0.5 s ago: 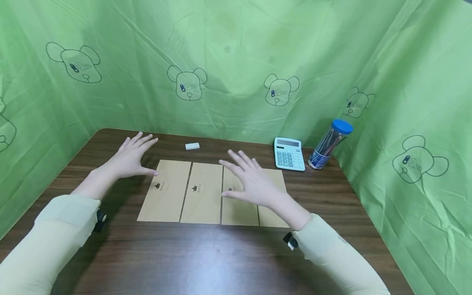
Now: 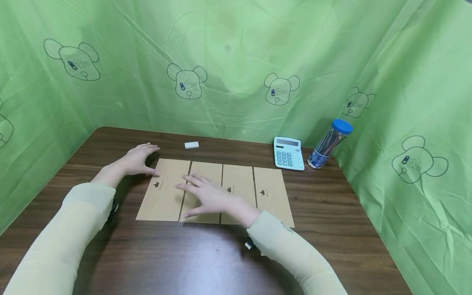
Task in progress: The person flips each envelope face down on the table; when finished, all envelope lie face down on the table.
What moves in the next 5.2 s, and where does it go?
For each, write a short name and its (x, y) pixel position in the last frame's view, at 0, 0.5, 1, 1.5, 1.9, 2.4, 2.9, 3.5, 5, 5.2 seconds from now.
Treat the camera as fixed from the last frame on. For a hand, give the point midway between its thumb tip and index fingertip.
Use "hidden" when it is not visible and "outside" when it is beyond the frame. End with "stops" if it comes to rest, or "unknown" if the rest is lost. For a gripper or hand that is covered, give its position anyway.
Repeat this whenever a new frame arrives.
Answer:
brown paper envelope: (164, 190) (164, 190) (164, 190) (164, 190) (165, 189) (164, 187) (167, 182) (168, 177) (164, 188) (163, 189)
left hand: (156, 161) (155, 165) (157, 167) (157, 166) (155, 164) (155, 157) (156, 150) (164, 142) (174, 161) (172, 163)
right hand: (178, 203) (175, 213) unknown

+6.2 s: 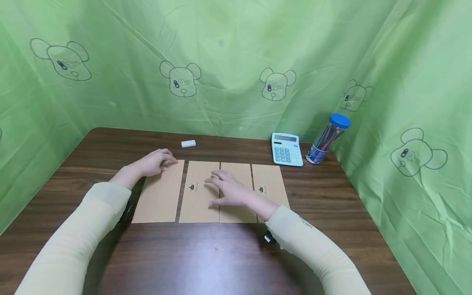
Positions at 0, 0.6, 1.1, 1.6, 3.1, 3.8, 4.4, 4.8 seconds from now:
brown paper envelope: (202, 191) (203, 192) (203, 193) (203, 193) (208, 183) (205, 175) (208, 177) (203, 183)
left hand: (168, 165) (177, 164) (194, 167) (192, 168) (193, 149) (198, 139) (191, 149) (190, 158)
right hand: (205, 194) (211, 198) (211, 199) (211, 199) (198, 183) (219, 177) (217, 186) (213, 194)

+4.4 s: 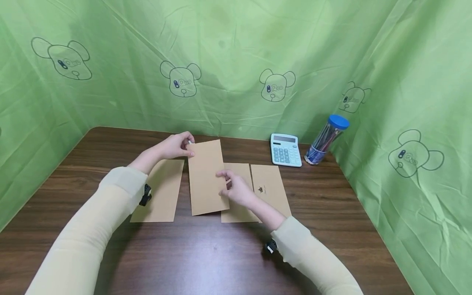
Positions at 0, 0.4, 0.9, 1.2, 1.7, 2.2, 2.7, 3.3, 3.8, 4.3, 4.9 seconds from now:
brown paper envelope: (207, 177) (203, 183) (201, 190) stops
left hand: (191, 149) (190, 158) (189, 171) (189, 173) (189, 173) (188, 173) (189, 173) (216, 167) (223, 173) (222, 168) (224, 166)
right hand: (216, 185) (212, 193) (208, 201) (208, 203) (218, 196) (243, 197) (247, 202) stops

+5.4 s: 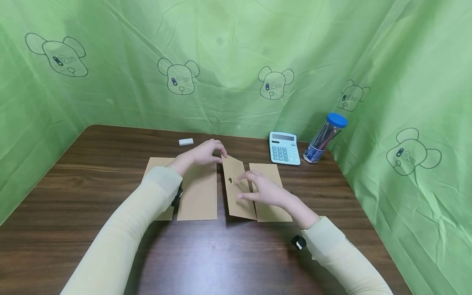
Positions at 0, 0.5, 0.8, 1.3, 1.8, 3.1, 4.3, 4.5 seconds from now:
brown paper envelope: (238, 187) (241, 185) (240, 180) (240, 172) (245, 167) (238, 187) (237, 191) (237, 191)
left hand: (222, 159) (225, 154) (228, 146) (234, 138) (232, 141) (227, 166) (226, 173) (225, 173)
right hand: (237, 189) (231, 184) (236, 179) (249, 176) (260, 173) (247, 193) (257, 192) (267, 192)

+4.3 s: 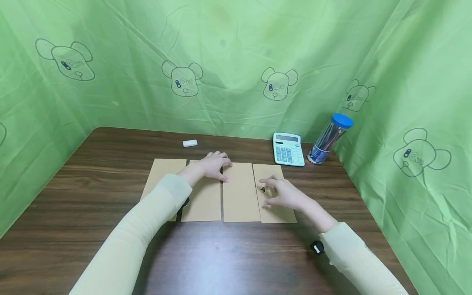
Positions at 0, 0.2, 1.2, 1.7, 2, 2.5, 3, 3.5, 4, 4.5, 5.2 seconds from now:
brown paper envelope: (273, 193) (273, 193) (273, 193) (273, 193) (273, 192) (273, 192) (276, 193) (280, 192) (285, 191) (286, 185) (289, 181)
left hand: (229, 174) (229, 174) (232, 173) (257, 172) (259, 172) (259, 173) (258, 173) (260, 170) (266, 162) (272, 153) (262, 158)
right hand: (261, 193) (270, 193) (285, 204) (285, 204) (285, 204) (285, 204) (285, 204) (280, 195) (275, 190) (285, 181) (298, 176)

